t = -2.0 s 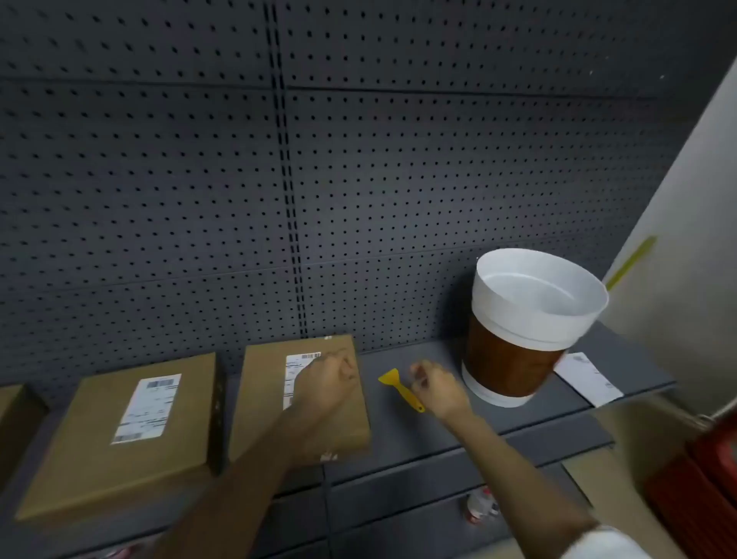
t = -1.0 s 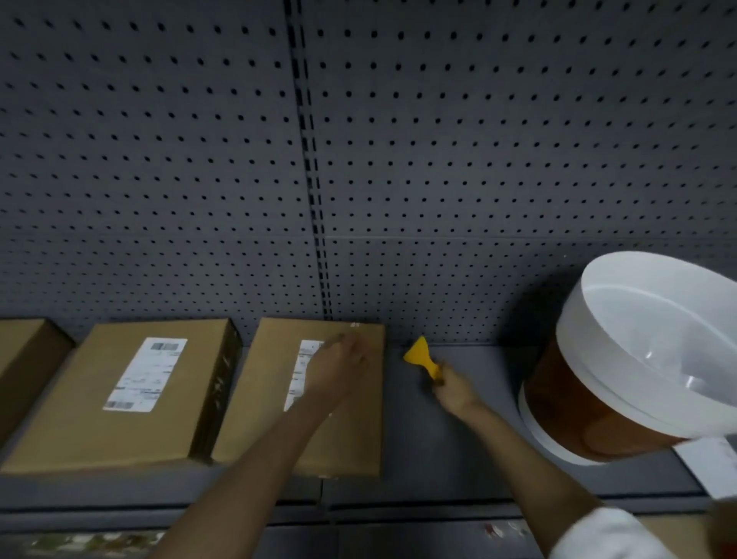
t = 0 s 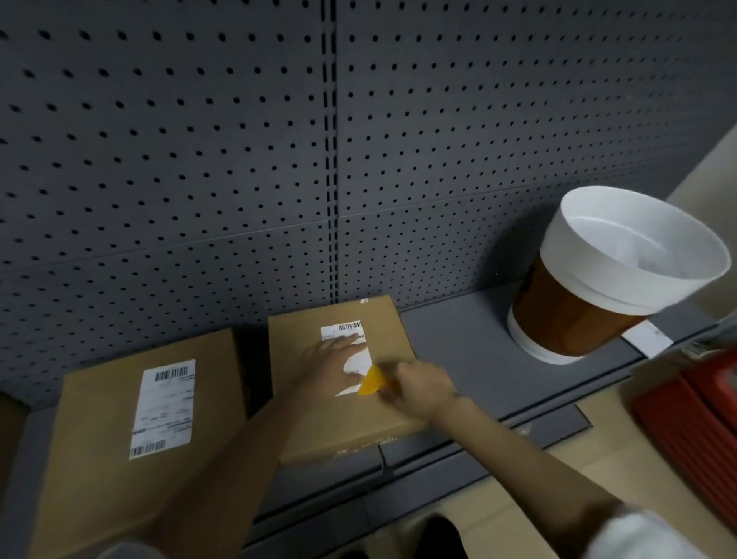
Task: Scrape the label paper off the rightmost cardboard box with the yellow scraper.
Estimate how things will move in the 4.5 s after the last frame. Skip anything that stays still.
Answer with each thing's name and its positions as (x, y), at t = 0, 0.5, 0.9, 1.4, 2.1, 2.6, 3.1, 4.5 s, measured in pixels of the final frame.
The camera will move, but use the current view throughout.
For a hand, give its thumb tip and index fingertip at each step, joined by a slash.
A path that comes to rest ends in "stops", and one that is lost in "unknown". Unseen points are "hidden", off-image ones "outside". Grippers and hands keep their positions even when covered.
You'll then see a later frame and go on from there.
yellow plastic scraper: (375, 380) (392, 384) (396, 372) (391, 370) (403, 373) (401, 359) (396, 373) (399, 376)
left hand: (365, 375)/(364, 338) (361, 396)/(364, 340) (372, 396)/(365, 340) (372, 396)/(364, 339) (372, 396)/(365, 340) (371, 396)/(364, 340) (377, 397)/(365, 341) (376, 361)/(361, 379)
right hand: (383, 387)/(399, 384) (412, 369)/(415, 376) (404, 379)/(413, 377) (403, 376)/(409, 372) (404, 385)/(406, 385) (404, 370)/(408, 373) (397, 385)/(404, 393) (403, 385)/(403, 373)

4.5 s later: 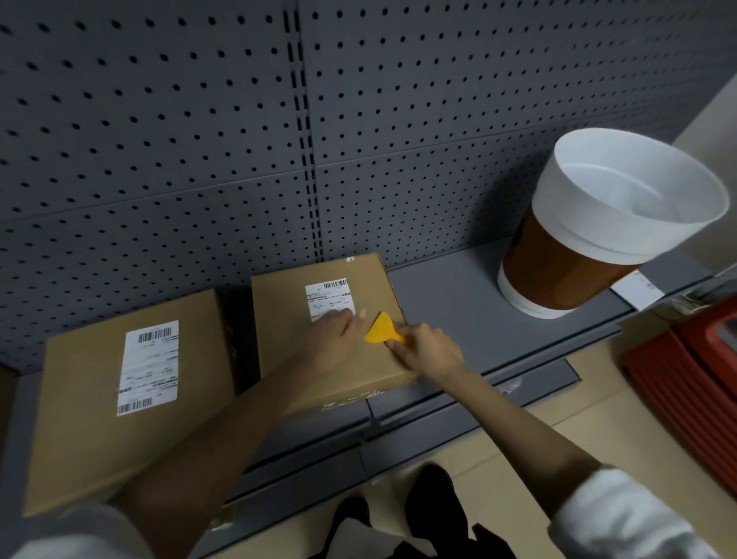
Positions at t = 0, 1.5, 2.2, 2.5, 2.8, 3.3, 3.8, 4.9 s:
yellow plastic scraper: (385, 331) (342, 331) (359, 332) (360, 333) (342, 330) (341, 332) (343, 332) (362, 332)
left hand: (361, 317)/(345, 335) (326, 318)/(331, 314) (330, 304)/(328, 326) (333, 326)/(319, 332) (326, 320)/(325, 320) (323, 317)/(321, 320) (344, 316)/(334, 324) (325, 318)/(314, 322)
right hand: (388, 340)/(389, 329) (349, 333)/(361, 327) (370, 335)/(381, 327) (367, 338)/(367, 312) (350, 336)/(356, 323) (345, 334)/(355, 331) (349, 334)/(356, 335) (366, 333)/(381, 342)

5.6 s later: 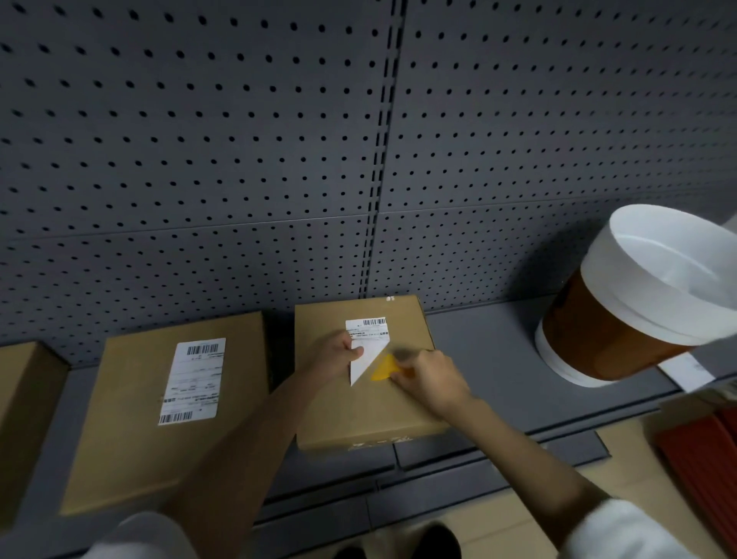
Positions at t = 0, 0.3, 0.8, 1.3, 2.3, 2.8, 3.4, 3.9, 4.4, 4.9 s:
yellow plastic scraper: (388, 368) (379, 363) (386, 370) (375, 367) (378, 374) (366, 354) (382, 366) (383, 370) (377, 356) (371, 349)
white barcode shipping label: (368, 345) (366, 343) (365, 343) (365, 343) (363, 340) (357, 338) stops
left hand: (358, 352)/(354, 353) (355, 350)/(354, 348) (356, 349)/(351, 350) (353, 347)/(345, 352) (351, 343)/(351, 340) (344, 335)/(346, 335) (343, 334)/(346, 336) (340, 323)/(349, 330) (355, 341)/(350, 329) (355, 337)/(352, 326)
right hand: (395, 371)/(406, 380) (381, 366)/(394, 375) (391, 376)/(402, 382) (383, 374)/(394, 378) (392, 378)/(402, 393) (377, 359)/(384, 366) (391, 365)/(404, 372) (388, 372)/(400, 378) (385, 359)/(396, 368) (381, 354)/(390, 362)

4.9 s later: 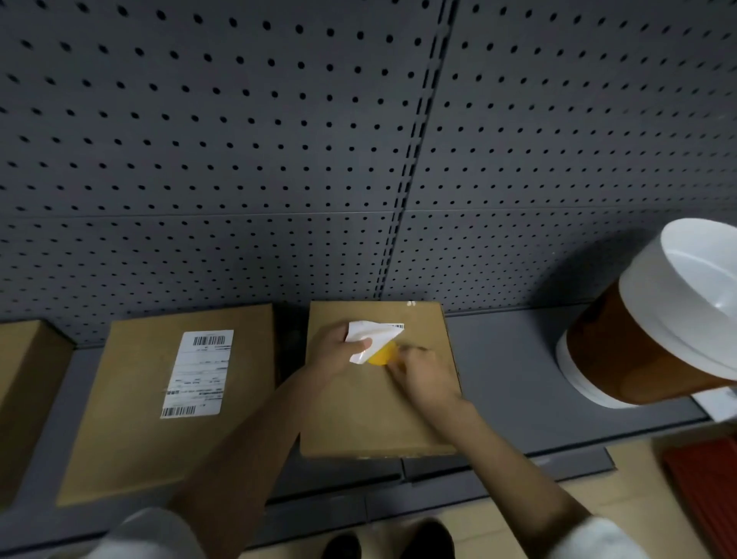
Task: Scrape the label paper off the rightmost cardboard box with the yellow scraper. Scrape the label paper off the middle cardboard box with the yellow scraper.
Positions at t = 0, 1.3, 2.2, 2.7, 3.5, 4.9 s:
yellow plastic scraper: (385, 354) (378, 343) (368, 331) (402, 370) (357, 390) (218, 416)
white barcode shipping label: (373, 338) (367, 328) (351, 317) (331, 306) (238, 349) (129, 430)
left hand: (368, 340)/(365, 327) (365, 324)/(365, 320) (343, 318)/(347, 321) (326, 316)/(325, 312) (223, 359)/(225, 355) (177, 386)/(151, 397)
right hand: (395, 361)/(404, 369) (382, 348)/(391, 354) (370, 335)/(379, 332) (406, 378)/(415, 385) (359, 398)/(362, 396) (214, 424)/(242, 427)

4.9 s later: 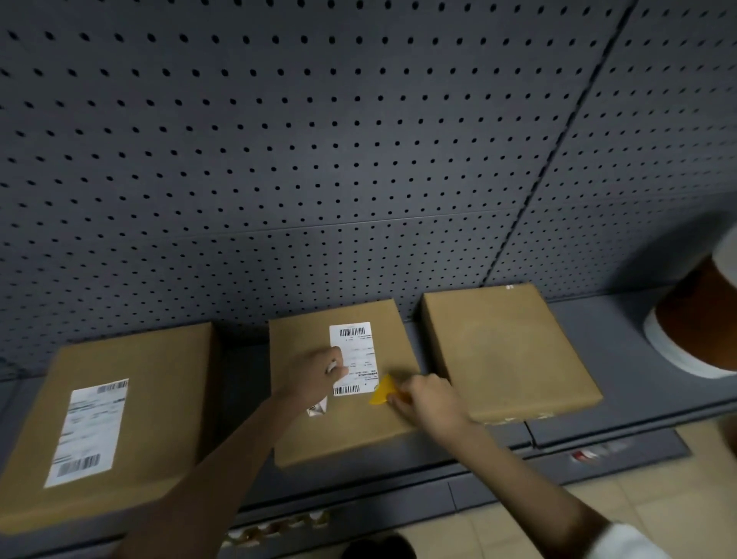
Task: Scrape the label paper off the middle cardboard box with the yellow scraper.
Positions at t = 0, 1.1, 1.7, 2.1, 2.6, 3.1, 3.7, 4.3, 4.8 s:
yellow plastic scraper: (386, 391) (387, 391) (388, 401) (388, 392) (375, 379) (373, 378) (372, 377) (381, 385) (382, 382)
white barcode shipping label: (318, 405) (312, 393) (324, 406) (323, 406) (322, 402) (321, 402) (341, 405) (316, 407) (317, 411)
left hand: (344, 368)/(333, 375) (367, 380)/(370, 369) (360, 369)/(351, 377) (356, 370)/(352, 378) (352, 364)/(348, 375) (350, 361)/(348, 371) (368, 376)/(345, 368) (349, 371)/(345, 369) (348, 370)/(340, 370)
right hand: (388, 396)/(404, 400) (386, 397)/(401, 399) (393, 404)/(411, 404) (391, 396)/(408, 399) (381, 386)/(396, 388) (375, 383)/(389, 384) (366, 383)/(383, 390) (383, 388)/(399, 393) (384, 387)/(399, 394)

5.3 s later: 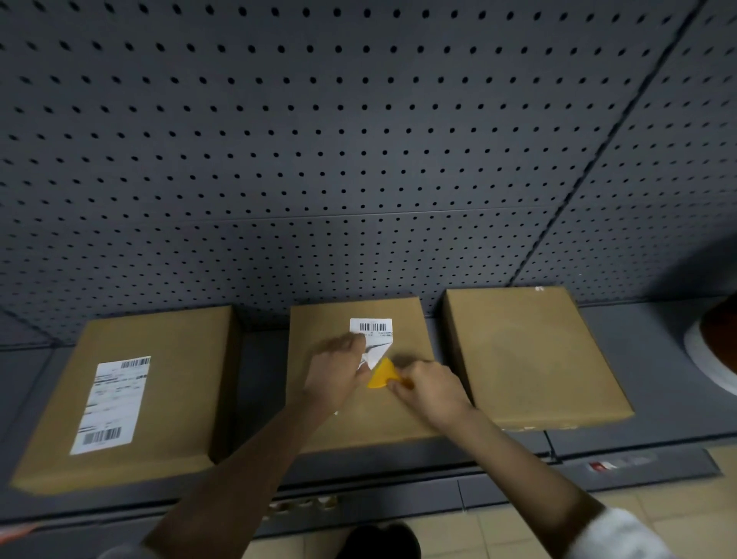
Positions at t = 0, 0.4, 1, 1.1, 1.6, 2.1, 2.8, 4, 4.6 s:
yellow plastic scraper: (386, 375) (383, 365) (384, 378) (369, 365) (369, 356) (376, 357) (376, 355) (379, 351) (373, 341)
white barcode shipping label: (336, 411) (331, 408) (331, 396) (331, 395) (325, 397) (329, 404) (316, 391) (330, 379) (331, 377)
white barcode shipping label: (372, 341) (370, 339) (367, 339) (367, 339) (362, 335) (366, 339) (365, 333) (365, 326) (361, 325)
left hand: (364, 363)/(360, 340) (360, 358)/(357, 334) (349, 341)/(340, 331) (348, 340)/(340, 329) (344, 342)/(339, 332) (383, 376)/(365, 345) (366, 359)/(353, 331) (350, 328)/(349, 314) (348, 325)/(343, 315)
right hand: (389, 379)/(400, 381) (386, 370)/(398, 372) (387, 382)/(399, 385) (374, 372)/(387, 381) (371, 362)/(384, 368) (379, 367)/(393, 363) (379, 367)/(382, 353) (382, 360)/(390, 358) (377, 348)/(387, 343)

